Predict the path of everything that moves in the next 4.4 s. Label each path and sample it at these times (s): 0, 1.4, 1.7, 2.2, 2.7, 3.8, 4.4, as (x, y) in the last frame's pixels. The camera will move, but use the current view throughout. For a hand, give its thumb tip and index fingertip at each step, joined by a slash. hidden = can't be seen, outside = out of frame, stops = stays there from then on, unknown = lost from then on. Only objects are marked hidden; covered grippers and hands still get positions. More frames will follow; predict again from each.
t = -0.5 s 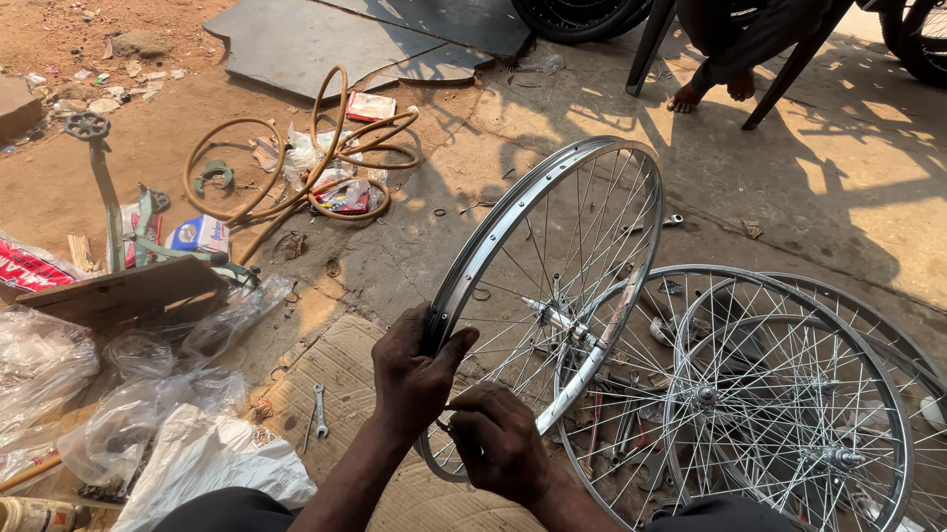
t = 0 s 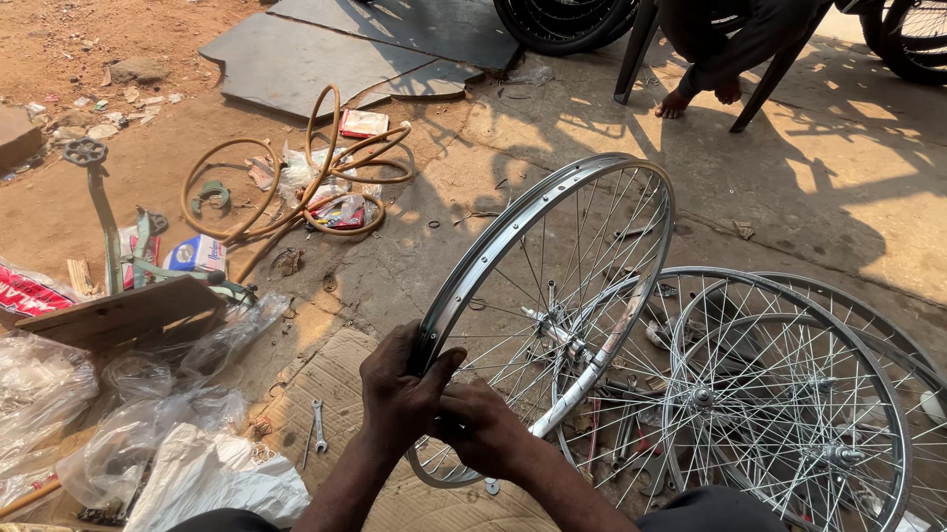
silver spoked bicycle wheel: (552, 322) (546, 331) (544, 331) (541, 329) (531, 325) (542, 333) (539, 334)
left hand: (462, 351)/(440, 338) (433, 348)/(415, 332) (436, 349)/(415, 331) (438, 347)/(419, 330) (441, 329)/(410, 320) (427, 343)/(407, 322) (427, 348)/(408, 329)
right hand: (423, 428)/(422, 423) (416, 457)/(412, 434) (416, 443)/(410, 434) (425, 434)/(436, 421) (424, 408)/(415, 406) (411, 458)/(401, 434) (406, 450)/(399, 443)

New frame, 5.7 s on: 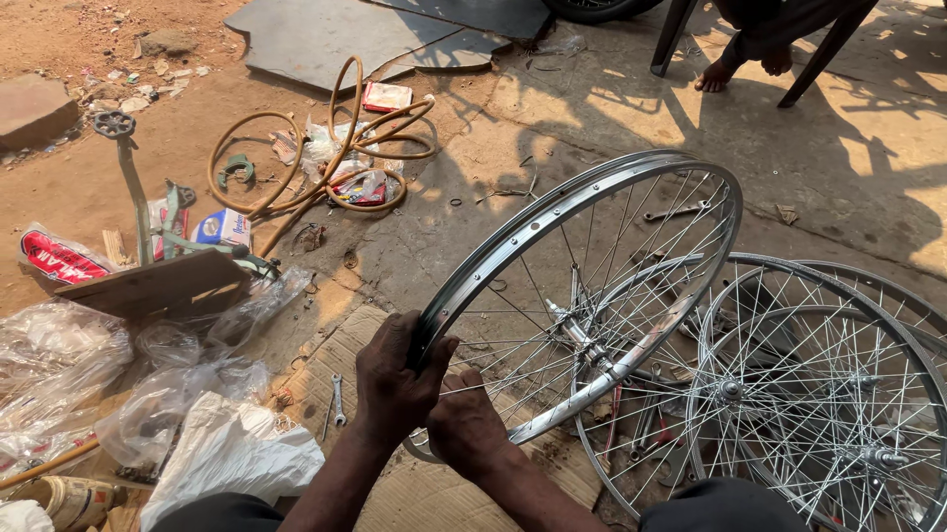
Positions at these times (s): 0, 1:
right hand: (430, 416)/(421, 413) (422, 437)/(415, 411)

